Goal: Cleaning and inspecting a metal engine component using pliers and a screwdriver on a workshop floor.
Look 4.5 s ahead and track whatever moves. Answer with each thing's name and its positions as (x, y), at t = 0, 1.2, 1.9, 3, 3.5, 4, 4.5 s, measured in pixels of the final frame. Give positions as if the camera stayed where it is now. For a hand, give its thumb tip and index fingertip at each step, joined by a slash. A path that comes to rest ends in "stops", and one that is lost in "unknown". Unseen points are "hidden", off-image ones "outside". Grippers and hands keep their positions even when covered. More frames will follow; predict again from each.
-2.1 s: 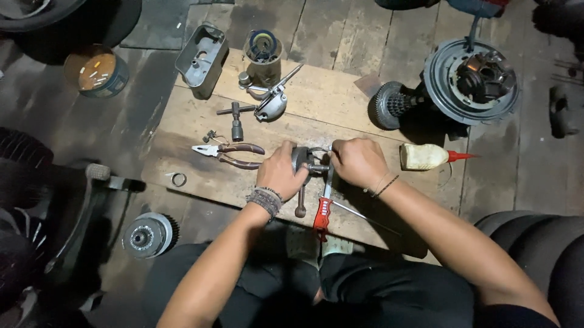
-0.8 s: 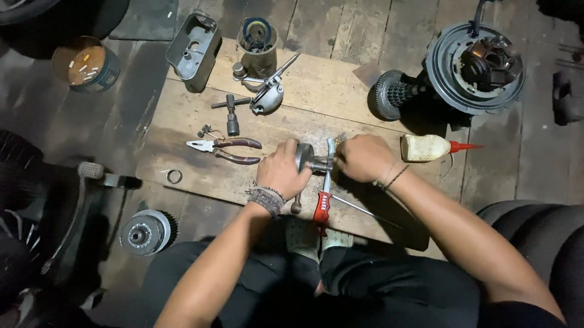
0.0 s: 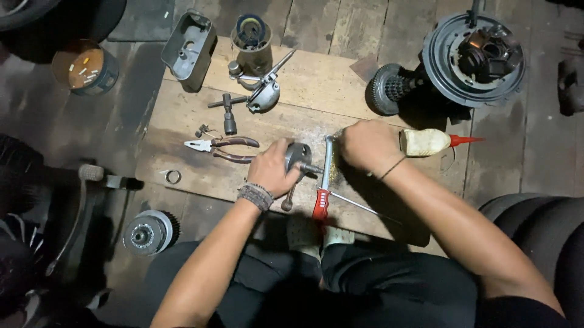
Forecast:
small metal pliers: (335, 138) (327, 149) (323, 153) (322, 149) (324, 158) (319, 145) (325, 155)
right hand: (347, 146)/(354, 146) (341, 156)/(349, 155) (332, 152)/(341, 156) (331, 151)/(339, 157) (330, 158)/(337, 165) (327, 148)/(336, 152) (333, 159)/(342, 162)

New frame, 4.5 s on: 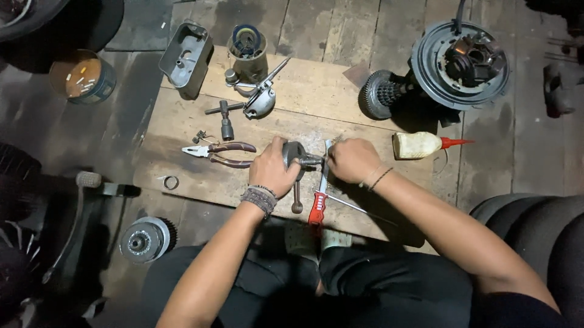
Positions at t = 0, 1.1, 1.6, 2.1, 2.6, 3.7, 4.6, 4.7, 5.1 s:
metal crankshaft with connecting rod: (294, 158) (296, 160) (295, 157) (298, 153) (293, 144) (292, 153) (296, 158) stops
small metal pliers: (321, 159) (333, 133) (329, 132) (332, 124) (326, 149) (316, 158) (314, 160) (315, 157) (313, 164)
left hand: (296, 162)/(285, 144) (295, 166)/(287, 147) (296, 162)/(283, 140) (321, 178)/(294, 132) (299, 147)/(294, 120) (292, 133)/(293, 125) (289, 138)/(290, 133) stops
right hand: (329, 163)/(338, 165) (343, 140)/(350, 140) (342, 137)/(346, 138) (347, 127)/(350, 125) (341, 152)/(331, 141) (324, 158)/(320, 156) (320, 166)/(319, 162) (324, 160)/(323, 157) (321, 170)/(323, 171)

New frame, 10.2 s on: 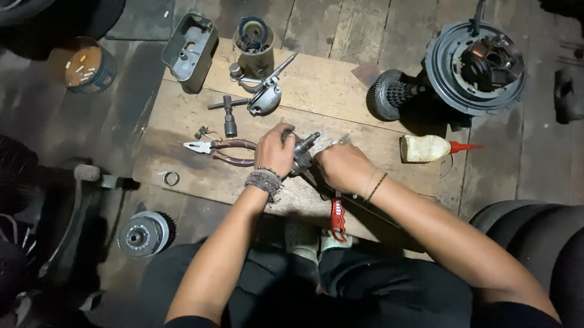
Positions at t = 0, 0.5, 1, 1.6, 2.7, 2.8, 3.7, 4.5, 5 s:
right hand: (327, 171)/(329, 170) (328, 168)/(328, 169) (327, 169)/(325, 165) (325, 167)/(324, 164) (331, 161)/(331, 160) (326, 164)/(327, 162) (334, 159)/(330, 157) (331, 163)/(328, 156) (325, 160)/(321, 156)

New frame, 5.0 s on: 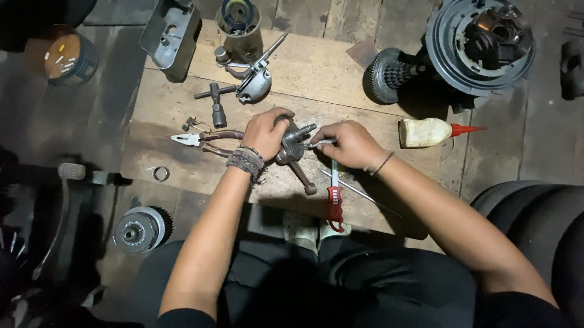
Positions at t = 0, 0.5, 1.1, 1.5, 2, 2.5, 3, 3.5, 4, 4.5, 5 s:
right hand: (320, 149)/(315, 144) (317, 146)/(315, 145) (315, 151)/(314, 149) (321, 143)/(323, 141) (321, 149)/(317, 149) (324, 139)/(326, 138) (334, 139)/(332, 135) (324, 143)/(324, 142) (322, 147)/(320, 147) (324, 148)/(323, 145) (332, 138)/(332, 136)

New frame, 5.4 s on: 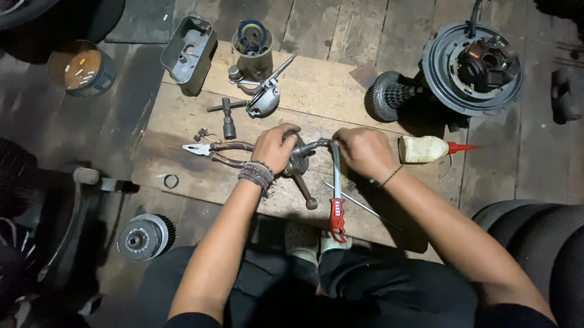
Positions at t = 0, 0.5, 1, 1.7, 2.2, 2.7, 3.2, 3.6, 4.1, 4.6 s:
small metal pliers: (328, 142) (322, 151) (318, 156) (320, 158) (327, 148) (321, 157) (322, 148) (319, 152) (329, 143) (323, 152)
left hand: (295, 135)/(300, 130) (294, 135)/(299, 129) (295, 135)/(300, 130) (295, 133)/(299, 129) (294, 132)/(294, 127) (295, 134)/(294, 129) (295, 132)/(294, 128) (293, 129)/(294, 127) (292, 129)/(294, 127) (289, 124)/(292, 124)
right hand: (340, 148)/(341, 144) (333, 154)/(334, 150) (326, 158)/(325, 156) (326, 161)/(325, 159) (337, 153)/(338, 148) (329, 158)/(330, 155) (333, 153)/(333, 149) (329, 156)/(334, 150) (337, 147)/(340, 142) (332, 155)/(332, 151)

